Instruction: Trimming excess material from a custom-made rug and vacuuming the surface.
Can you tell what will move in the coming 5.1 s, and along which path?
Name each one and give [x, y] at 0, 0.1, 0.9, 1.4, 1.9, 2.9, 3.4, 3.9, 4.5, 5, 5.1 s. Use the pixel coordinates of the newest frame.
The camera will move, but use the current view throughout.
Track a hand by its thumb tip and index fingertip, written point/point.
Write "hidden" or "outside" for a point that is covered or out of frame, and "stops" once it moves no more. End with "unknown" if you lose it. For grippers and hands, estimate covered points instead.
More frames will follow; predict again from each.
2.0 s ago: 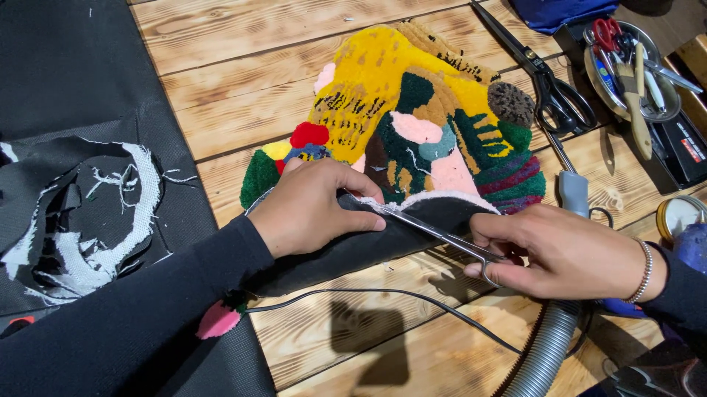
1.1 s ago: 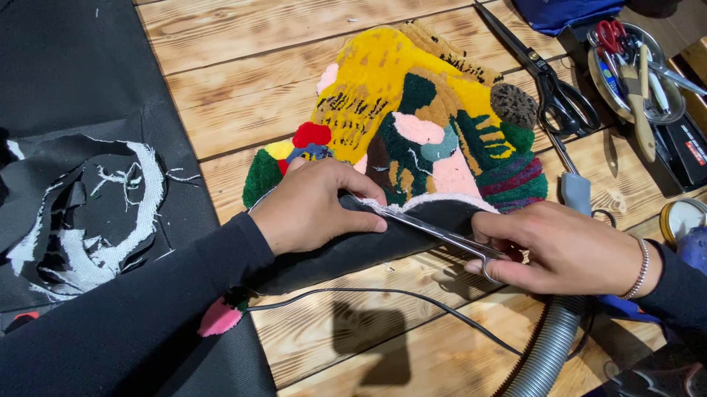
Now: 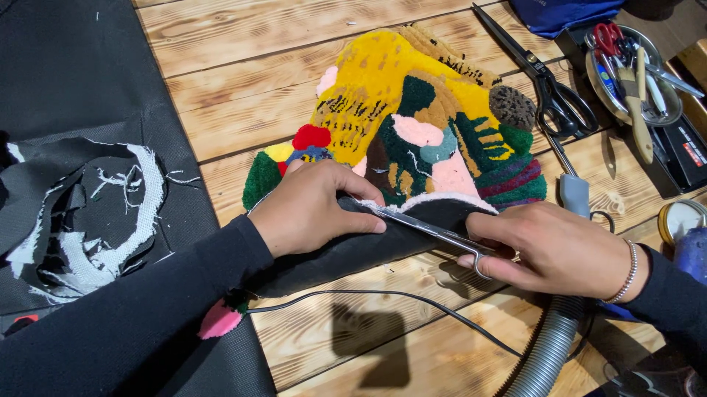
long slim silver scissors: [437, 233] [437, 232] [437, 229] [395, 151] [391, 109] [485, 248] [479, 254] [477, 254] [474, 255] stops
left hand: [382, 233]/[376, 215] [382, 233]/[376, 214] [382, 233]/[376, 211] [383, 236]/[369, 209] [386, 237]/[363, 197] [392, 241]/[388, 209] [395, 241]/[395, 214] [393, 242]/[396, 220] [393, 243]/[395, 210] [392, 243]/[394, 219] [392, 241]/[392, 218]
right hand: [479, 268]/[485, 248] [470, 270]/[480, 244] [472, 265]/[481, 246] [421, 202]/[416, 182] [398, 159]/[405, 145] [535, 298]/[559, 262] [520, 299]/[549, 274] [524, 297]/[550, 276] [521, 303]/[539, 278] [511, 300]/[524, 278] [508, 301]/[529, 267]

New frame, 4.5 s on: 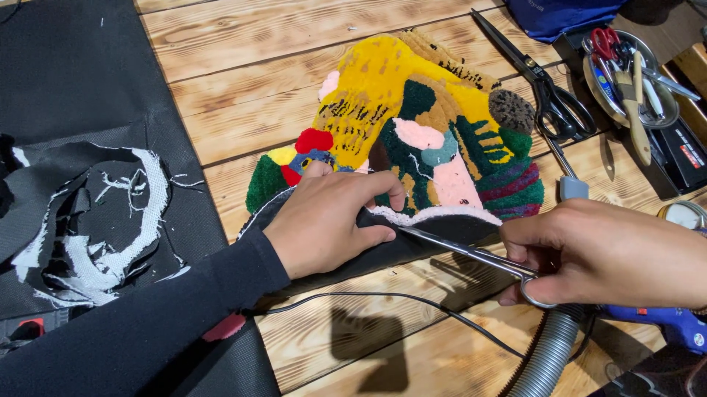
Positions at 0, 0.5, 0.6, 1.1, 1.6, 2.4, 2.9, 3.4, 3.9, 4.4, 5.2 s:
long slim silver scissors: [473, 253] [472, 250] [469, 250] [460, 251] [462, 250] [457, 249] [454, 249] [449, 250] stops
left hand: [392, 241]/[394, 208] [392, 241]/[393, 218] [391, 239]/[392, 216] [391, 237]/[388, 216] [389, 238]/[387, 217] [388, 237]/[384, 218] [388, 236]/[384, 219] [388, 236]/[385, 220] [389, 238]/[385, 221] [389, 239]/[387, 221] [389, 243]/[376, 217]
right hand: [521, 299]/[538, 274] [510, 297]/[523, 275] [508, 298]/[527, 264] [501, 304]/[529, 279] [493, 297]/[505, 262] [488, 300]/[498, 262] [493, 292]/[493, 264] [489, 296]/[493, 270] [489, 304]/[494, 276] [487, 294]/[500, 275] [487, 297]/[503, 273]

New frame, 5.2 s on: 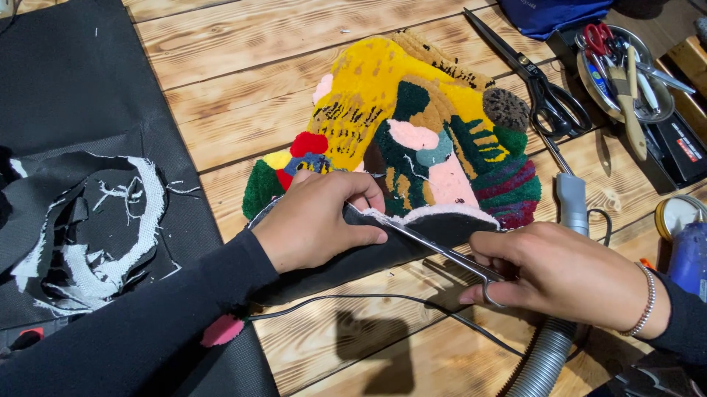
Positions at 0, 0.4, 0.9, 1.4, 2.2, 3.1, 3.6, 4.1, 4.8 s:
right hand: [483, 296]/[499, 271] [482, 290]/[496, 273] [486, 294]/[492, 268] [484, 289]/[493, 269] [473, 288]/[486, 264] [474, 289]/[482, 265] [476, 290]/[484, 266] [471, 282]/[484, 262] [479, 289]/[487, 259]

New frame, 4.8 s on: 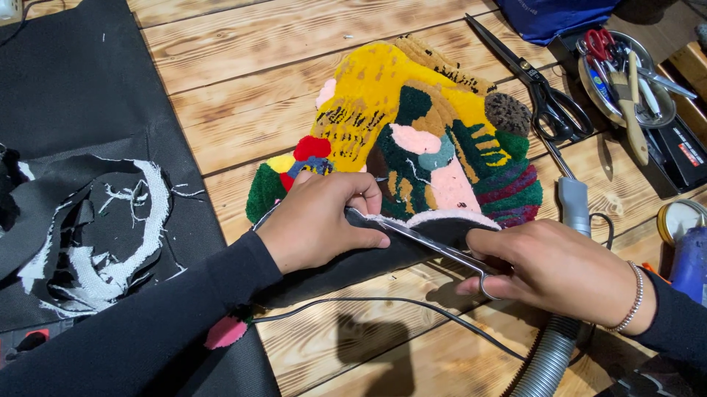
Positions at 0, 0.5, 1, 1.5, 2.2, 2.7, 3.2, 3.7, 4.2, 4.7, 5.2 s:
long slim silver scissors: [436, 247] [436, 245] [440, 247] [440, 237] [446, 228] [445, 226] [428, 157] [403, 141] [387, 182] [400, 163] [396, 182]
left hand: [386, 247]/[363, 223] [387, 250]/[364, 224] [386, 249]/[366, 225] [386, 251]/[364, 228] [387, 254]/[367, 227] [388, 256]/[369, 223] [389, 259]/[360, 189] [389, 255]/[348, 190] [387, 254]/[346, 191] [387, 253]/[346, 193] [386, 255]/[346, 197]
right hand: [480, 290]/[488, 260] [469, 289]/[488, 259] [475, 291]/[494, 262] [475, 277]/[485, 244] [493, 264]/[463, 230] [497, 256]/[475, 229] [428, 214]/[429, 196] [396, 188]/[404, 171] [397, 226]/[407, 215] [410, 204]/[418, 195] [402, 228]/[408, 214]

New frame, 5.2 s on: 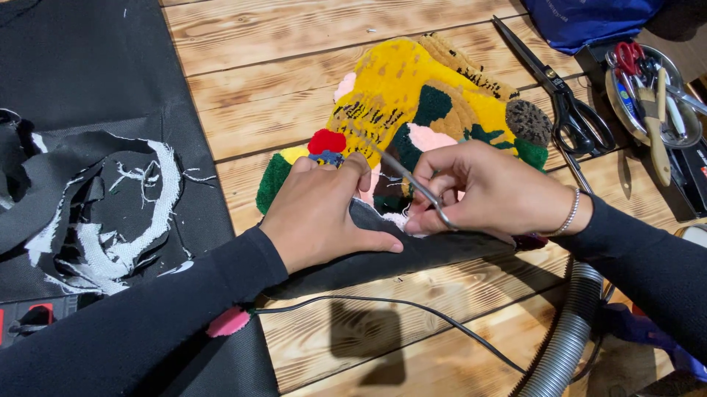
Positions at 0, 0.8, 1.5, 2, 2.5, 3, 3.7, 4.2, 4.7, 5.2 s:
colorful tufted rug: [413, 175] [413, 174] [410, 174] [410, 173] [403, 176] [406, 180] [397, 181] [397, 180] [396, 181] [392, 178]
long slim silver scissors: [412, 181] [416, 159] [411, 159] [401, 169] [421, 149] [394, 224] [396, 241] [393, 235] [425, 195] [431, 193]
left hand: [396, 254]/[359, 192] [397, 252]/[360, 193] [395, 250]/[359, 193] [397, 252]/[358, 196] [367, 276]/[363, 261] [355, 332]/[350, 327] [393, 323]/[362, 307] [395, 317]/[365, 300] [373, 345]/[344, 286] [368, 335]/[342, 277]
right hand: [414, 228]/[421, 214] [419, 204]/[424, 192] [415, 211]/[421, 200] [407, 221]/[421, 212] [424, 203]/[441, 188] [407, 283]/[418, 260] [400, 285]/[411, 270] [395, 280]/[410, 270] [419, 237]/[419, 242] [423, 245]/[419, 246]

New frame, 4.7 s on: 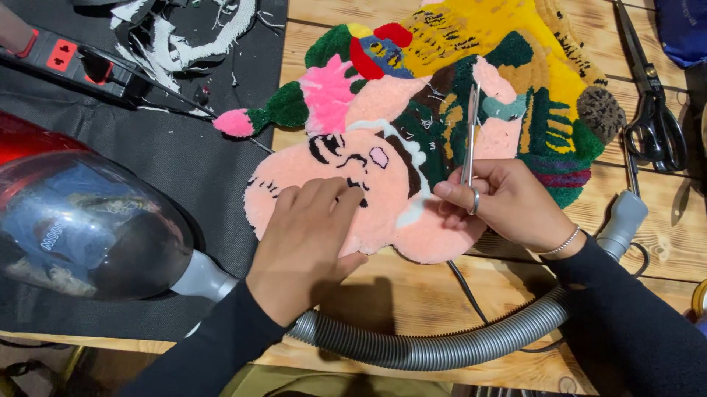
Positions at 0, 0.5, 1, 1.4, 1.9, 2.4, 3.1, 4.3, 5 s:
colorful tufted rug: [447, 121] [444, 119] [441, 121] [444, 120] [447, 120] [446, 117] [452, 115] [457, 140] [469, 119]
long slim silver scissors: [470, 152] [476, 154] [473, 156] [468, 152] [488, 170] [487, 189] [476, 217] [586, 186] [530, 97]
left hand: [361, 261]/[358, 195] [361, 252]/[360, 189] [368, 261]/[360, 185] [378, 248]/[378, 177] [384, 253]/[403, 200] [379, 234]/[393, 199] [377, 239]/[399, 205] [397, 190]/[390, 180] [394, 167]/[405, 121]
right hand: [445, 189]/[444, 198] [446, 200]/[441, 204] [446, 200]/[442, 206] [454, 199]/[444, 204] [481, 221]/[474, 210] [491, 236]/[476, 223] [471, 270]/[473, 263] [482, 244]/[508, 203] [472, 165]/[485, 144]

